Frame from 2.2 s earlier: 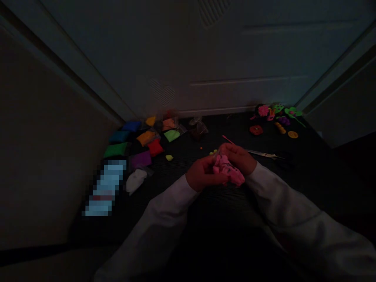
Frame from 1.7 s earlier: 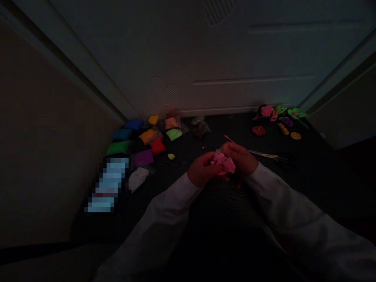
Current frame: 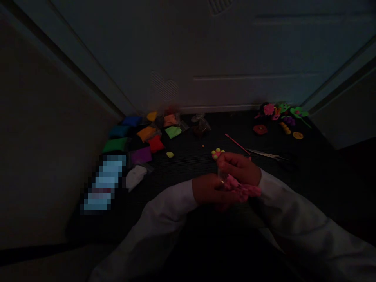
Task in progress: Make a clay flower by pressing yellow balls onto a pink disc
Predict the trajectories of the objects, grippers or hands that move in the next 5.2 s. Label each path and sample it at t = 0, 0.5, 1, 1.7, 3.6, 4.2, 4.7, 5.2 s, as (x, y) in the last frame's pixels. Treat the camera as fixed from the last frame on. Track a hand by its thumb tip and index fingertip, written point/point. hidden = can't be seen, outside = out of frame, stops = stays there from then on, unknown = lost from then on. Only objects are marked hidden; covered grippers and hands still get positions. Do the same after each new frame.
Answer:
pink clay lump: (241, 189) (227, 159) (220, 144) (275, 126) (252, 122) (273, 83) (225, 69) (241, 64)
small clear plastic bag: (226, 180) (214, 156) (206, 145) (193, 129) (214, 145) (203, 121) (206, 90) (216, 83)
left hand: (242, 195)/(233, 209) (207, 146)/(224, 174) (192, 136)/(216, 155) (177, 137)/(194, 144) (207, 149)/(216, 140) (190, 118)/(208, 111) (190, 84)/(208, 63) (207, 71)/(232, 53)
right hand: (219, 164)/(222, 171) (230, 158)/(227, 152) (237, 144)/(232, 134) (260, 128)/(262, 128) (249, 132)/(240, 123) (285, 89)/(282, 70) (240, 87)/(228, 55) (249, 86)/(244, 47)

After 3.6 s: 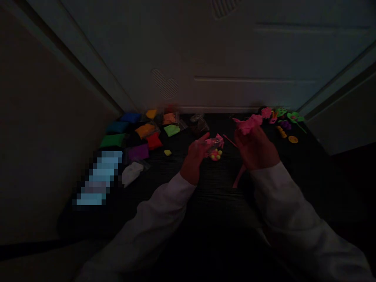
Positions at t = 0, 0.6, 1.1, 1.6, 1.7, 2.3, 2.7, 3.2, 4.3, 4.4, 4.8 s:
pink clay lump: (249, 124) (270, 87) (224, 71) (239, 67) (307, 37) (297, 46) (266, 57) (274, 96) (240, 80) (216, 91) (292, 61)
small clear plastic bag: (211, 145) (202, 120) (205, 90) (215, 84) (220, 69) (219, 77) (213, 75) (187, 66) (204, 71) (215, 70) (219, 90)
left hand: (205, 149)/(213, 140) (189, 116)/(207, 111) (191, 84)/(208, 64) (207, 72)/(232, 56) (222, 76)/(233, 65) (203, 67)/(240, 62) (196, 65)/(237, 52) (163, 61)/(182, 64) (183, 69)/(212, 58) (191, 76)/(222, 64) (201, 79)/(232, 77)
right hand: (246, 134)/(238, 125) (281, 93)/(279, 75) (239, 89)/(227, 57) (247, 89)/(243, 51) (306, 59)/(310, 14) (299, 57)/(303, 32) (277, 67)/(286, 34) (282, 65)/(281, 73) (232, 103)/(245, 64) (220, 112)/(218, 74) (298, 64)/(292, 50)

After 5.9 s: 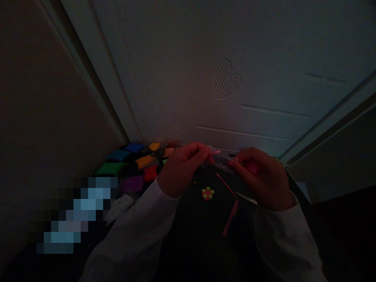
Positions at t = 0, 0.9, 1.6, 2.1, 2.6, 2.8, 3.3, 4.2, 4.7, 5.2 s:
pink clay lump: (252, 168) hidden (258, 170) (259, 168) (265, 150) (236, 156) (265, 152) (232, 148) (237, 145) (236, 149)
small clear plastic bag: (220, 158) (213, 160) (225, 172) (226, 178) (219, 161) (223, 161) (210, 152) (213, 149) (215, 152) (216, 155)
left hand: (210, 150)/(212, 159) (206, 149)/(206, 151) (207, 162)/(215, 149) (219, 171)/(215, 169) (210, 160)/(215, 158) (216, 162)/(220, 161) (207, 152)/(202, 149) (209, 148)/(206, 145) (210, 150)/(207, 147) (208, 152)/(207, 150)
right hand: (231, 166)/(236, 166) (226, 170)/(227, 170) (237, 170)/(239, 171) (239, 170)/(243, 170) (261, 159)/(262, 140) (239, 168)/(240, 148) (265, 153)/(261, 135) (236, 151)/(237, 141) (240, 150)/(240, 140) (238, 155)/(237, 144)

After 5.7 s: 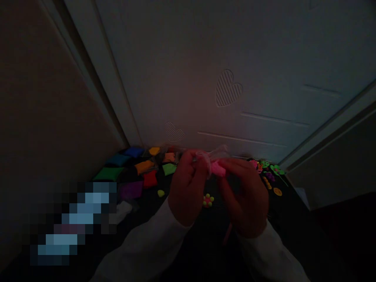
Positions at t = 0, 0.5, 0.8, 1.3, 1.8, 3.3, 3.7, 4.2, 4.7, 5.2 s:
pink clay lump: (218, 169) (253, 176) (225, 185) (237, 175) (241, 170) (227, 204) (242, 183) (248, 183) (246, 183) (260, 175)
small clear plastic bag: (211, 159) (210, 158) (206, 162) (216, 166) (221, 168) (207, 198) (203, 191) (214, 198) (215, 194) (225, 169)
left hand: (207, 159)/(209, 159) (210, 161)/(201, 166) (210, 163)/(201, 166) (219, 172)/(218, 171) (221, 171)/(225, 171) (218, 185)/(220, 184) (209, 175)/(209, 175) (206, 184)/(205, 183) (210, 183)/(210, 173) (210, 164)/(211, 168)
right hand: (224, 180)/(223, 166) (269, 168)/(258, 181) (212, 185)/(214, 168) (223, 170)/(220, 160) (228, 171)/(227, 165) (212, 219)/(193, 205) (226, 195)/(225, 189) (230, 192)/(230, 187) (228, 190)/(228, 185) (241, 173)/(245, 171)

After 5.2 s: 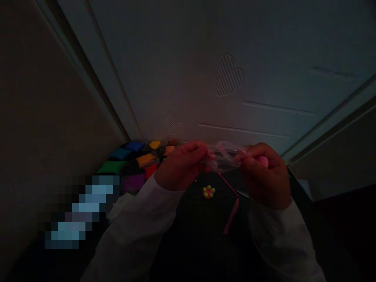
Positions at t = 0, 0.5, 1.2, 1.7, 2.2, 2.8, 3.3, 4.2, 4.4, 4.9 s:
pink clay lump: (262, 161) (258, 167) (256, 162) (259, 158) (264, 158) (249, 162) (252, 162) (240, 166) (243, 167) (247, 168)
small clear plastic bag: (225, 157) (218, 158) (219, 155) (224, 152) (225, 145) (220, 162) (227, 156) (222, 160) (228, 159) (229, 162)
left hand: (210, 152)/(211, 157) (203, 147)/(204, 153) (202, 159)/(210, 154) (210, 173)/(221, 166) (197, 148)/(202, 143) (211, 154)/(212, 153) (219, 166)/(217, 157) (217, 157)/(216, 153) (218, 158)/(218, 158) (219, 158)/(217, 153)
right hand: (243, 160)/(246, 159) (240, 169)/(239, 161) (236, 160)/(236, 156) (240, 157)/(240, 154) (243, 155)/(244, 151) (230, 161)/(232, 157) (234, 158)/(239, 155) (216, 174)/(218, 159) (219, 169)/(219, 163) (224, 168)/(221, 163)

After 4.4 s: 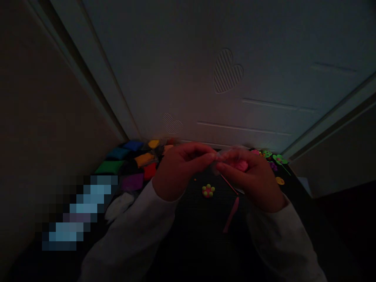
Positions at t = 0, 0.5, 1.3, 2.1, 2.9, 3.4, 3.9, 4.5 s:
pink clay lump: (241, 166) (245, 166) (246, 163) (259, 164) (238, 177) (252, 165) (252, 159) hidden
small clear plastic bag: (226, 158) (227, 161) (225, 158) (219, 154) (220, 162) (236, 153) stops
left hand: (216, 157)/(215, 157) (217, 157)/(215, 151) (212, 158)/(214, 147) (196, 140)/(196, 159) (210, 141)/(207, 163) (216, 153)/(222, 144) (220, 156)/(220, 158) (218, 161)/(220, 154)
right hand: (217, 168)/(217, 162) (222, 167)/(219, 162) (230, 164)/(220, 154) (238, 165)/(232, 155) (217, 179)/(209, 173) (229, 159)/(228, 161) (237, 154)/(234, 159) (232, 154)/(229, 155)

